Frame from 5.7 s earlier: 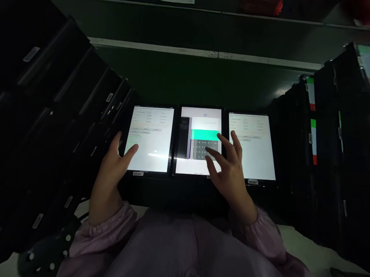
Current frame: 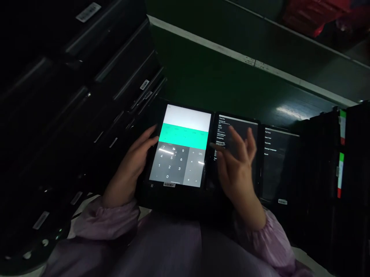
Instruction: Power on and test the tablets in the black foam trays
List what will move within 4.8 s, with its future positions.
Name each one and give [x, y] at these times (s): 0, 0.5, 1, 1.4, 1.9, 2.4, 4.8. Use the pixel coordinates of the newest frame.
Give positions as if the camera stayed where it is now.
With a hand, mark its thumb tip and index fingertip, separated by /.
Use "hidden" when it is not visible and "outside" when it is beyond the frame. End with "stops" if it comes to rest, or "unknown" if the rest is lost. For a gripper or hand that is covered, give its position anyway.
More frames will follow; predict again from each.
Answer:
left hand: [159, 135]/[157, 126] [159, 139]/[158, 125] [163, 142]/[158, 124] [161, 141]/[160, 125] [159, 139]/[158, 126] [164, 126]/[164, 114] [160, 120]/[166, 107]
right hand: [221, 151]/[211, 144] [201, 145]/[194, 138] [180, 155]/[171, 149] [197, 145]/[189, 138] [215, 146]/[205, 138] [232, 156]/[221, 148] [293, 171]/[303, 158]

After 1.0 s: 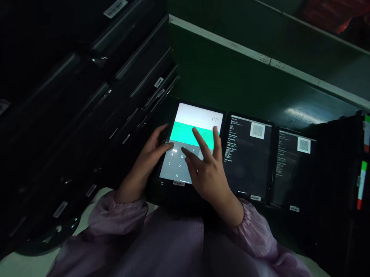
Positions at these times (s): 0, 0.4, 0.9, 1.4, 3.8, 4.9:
black foam tray with three tablets: [246, 156] [248, 155] [247, 157] [247, 157] [245, 158] [234, 157]
left hand: [174, 141]/[169, 123] [173, 140]/[171, 124] [171, 138]/[170, 125] [176, 125]/[176, 114] [172, 119]/[177, 106] [179, 124]/[179, 112]
right hand: [191, 156]/[182, 149] [209, 146]/[200, 138] [227, 148]/[216, 139] [245, 159]/[233, 150] [310, 178]/[321, 166] [289, 195]/[277, 185]

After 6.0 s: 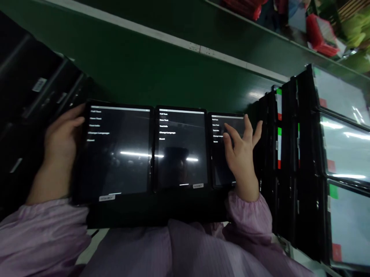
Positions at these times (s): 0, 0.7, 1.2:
left hand: [89, 119]/[88, 112] [94, 109]/[92, 104] [87, 121]/[94, 105]
right hand: [221, 134]/[219, 126] [196, 135]/[192, 126] [181, 140]/[179, 131]

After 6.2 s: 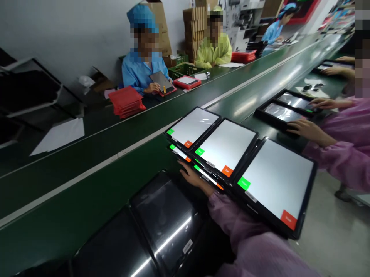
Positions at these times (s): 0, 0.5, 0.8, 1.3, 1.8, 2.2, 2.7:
black foam tray with three tablets: hidden hidden [140, 252] [135, 246] [135, 248] [130, 249] [137, 247]
right hand: [174, 168]/[172, 161] [199, 141]/[198, 133] [190, 160]/[188, 157] [166, 189]/[170, 171] [179, 177]/[180, 165] [179, 177]/[181, 162] [172, 174]/[176, 163]

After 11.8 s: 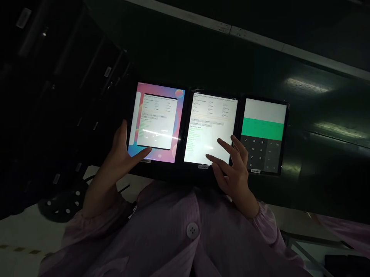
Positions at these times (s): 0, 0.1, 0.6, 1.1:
left hand: [152, 148]/[120, 121] [151, 150]/[119, 123] [150, 136]/[121, 117] [149, 131]/[118, 109]
right hand: [214, 160]/[206, 156] [215, 160]/[208, 157] [214, 152]/[208, 148] [224, 151]/[217, 146]

